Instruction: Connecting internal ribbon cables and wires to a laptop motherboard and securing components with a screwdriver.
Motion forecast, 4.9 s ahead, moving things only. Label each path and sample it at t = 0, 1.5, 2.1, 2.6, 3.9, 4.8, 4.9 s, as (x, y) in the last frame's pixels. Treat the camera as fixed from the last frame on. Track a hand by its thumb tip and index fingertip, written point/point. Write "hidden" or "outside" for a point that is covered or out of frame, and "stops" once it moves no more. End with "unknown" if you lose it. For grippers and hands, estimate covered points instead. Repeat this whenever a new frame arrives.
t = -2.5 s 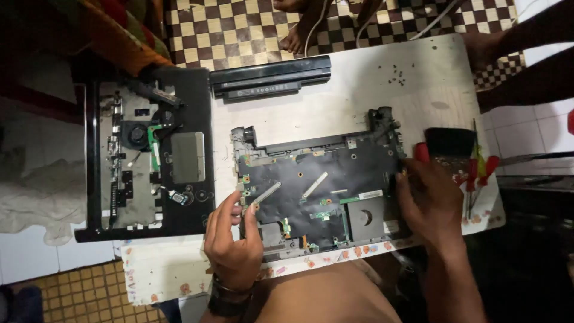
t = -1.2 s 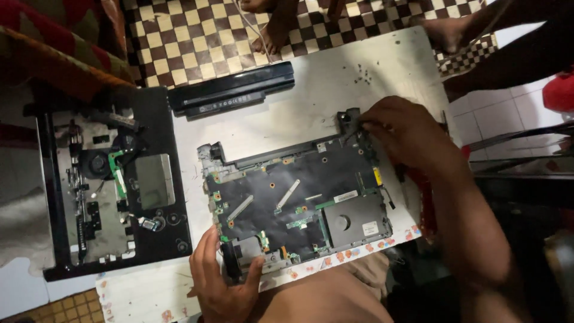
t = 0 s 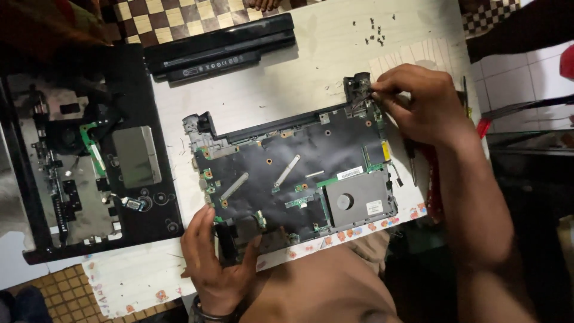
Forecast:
right hand: (374, 98)/(375, 91) (389, 103)/(371, 91) (381, 99)/(373, 94) (389, 96)/(373, 93) (369, 91)/(375, 94) (370, 87)/(381, 100) (370, 87)/(383, 101)

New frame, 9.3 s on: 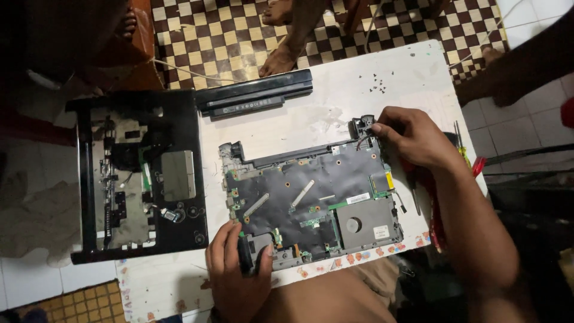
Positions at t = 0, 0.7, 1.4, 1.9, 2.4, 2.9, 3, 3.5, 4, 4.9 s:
right hand: (373, 126)/(383, 137) (378, 127)/(384, 135) (379, 126)/(381, 134) (387, 128)/(382, 134) (381, 129)/(382, 136) stops

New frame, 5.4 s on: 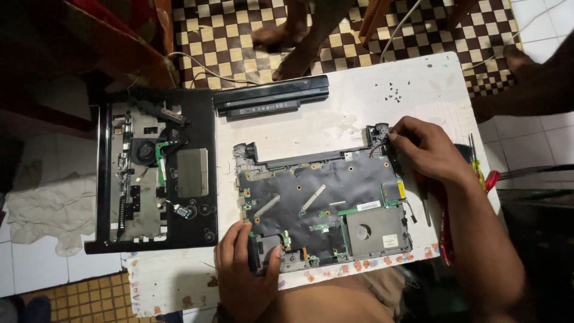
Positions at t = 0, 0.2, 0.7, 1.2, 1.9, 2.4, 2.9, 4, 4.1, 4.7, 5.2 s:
left hand: (276, 249)/(248, 225) (277, 248)/(248, 226) (276, 249)/(249, 226) (276, 249)/(248, 225) (277, 249)/(249, 225) (277, 249)/(250, 226) (277, 249)/(249, 226) (291, 260)/(251, 222) (288, 257)/(250, 222) (291, 253)/(249, 220) (291, 251)/(250, 220)
right hand: (394, 136)/(394, 144) (393, 136)/(393, 143) (391, 138)/(392, 144) (391, 135)/(394, 145) (390, 136)/(392, 145) (392, 135)/(398, 148) (407, 126)/(406, 127) (405, 195)/(405, 180) (404, 193)/(403, 180) (424, 206)/(409, 185) (415, 216)/(411, 209)

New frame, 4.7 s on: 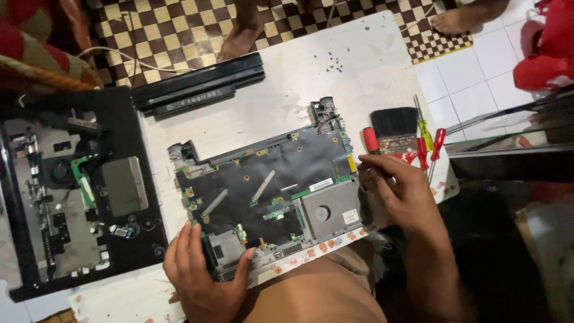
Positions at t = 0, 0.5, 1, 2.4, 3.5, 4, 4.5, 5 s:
laptop base with motherboard: (272, 196) (273, 195) (272, 196) (270, 198) (273, 198) (266, 191) (261, 182) (261, 181)
left hand: (251, 251)/(197, 227) (251, 249)/(199, 227) (251, 250)/(199, 226) (251, 251)/(194, 232) (266, 269)/(205, 228) (261, 259)/(201, 222) (255, 248)/(199, 216) (224, 269)/(184, 234)
right hand: (378, 177)/(361, 158) (371, 188)/(367, 182) (370, 185)/(370, 181) (340, 180)/(342, 163) (340, 204)/(345, 178) (337, 194)/(341, 168) (331, 185)/(335, 158) (331, 182)/(337, 157)

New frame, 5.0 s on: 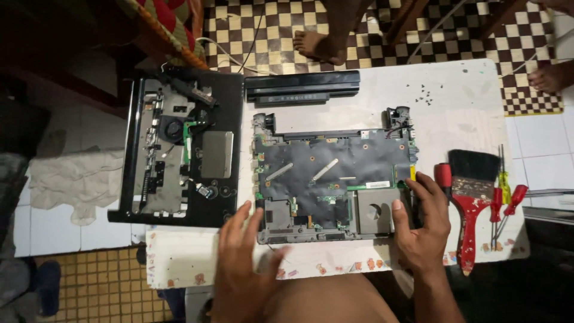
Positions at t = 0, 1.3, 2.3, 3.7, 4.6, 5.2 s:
small green circuit board with ribbon cable: (187, 143) (186, 139) (368, 230) (419, 216) stops
left hand: (286, 249)/(259, 208) (185, 146)/(182, 155) (358, 215)/(354, 218) (392, 241)/(390, 231) (377, 231)/(394, 234) (380, 232)/(396, 236)
right hand: (398, 203)/(409, 181) (395, 201)/(404, 182) (404, 243)/(404, 218) (422, 231)/(421, 230) (421, 228)/(419, 230) (424, 226)/(423, 213)

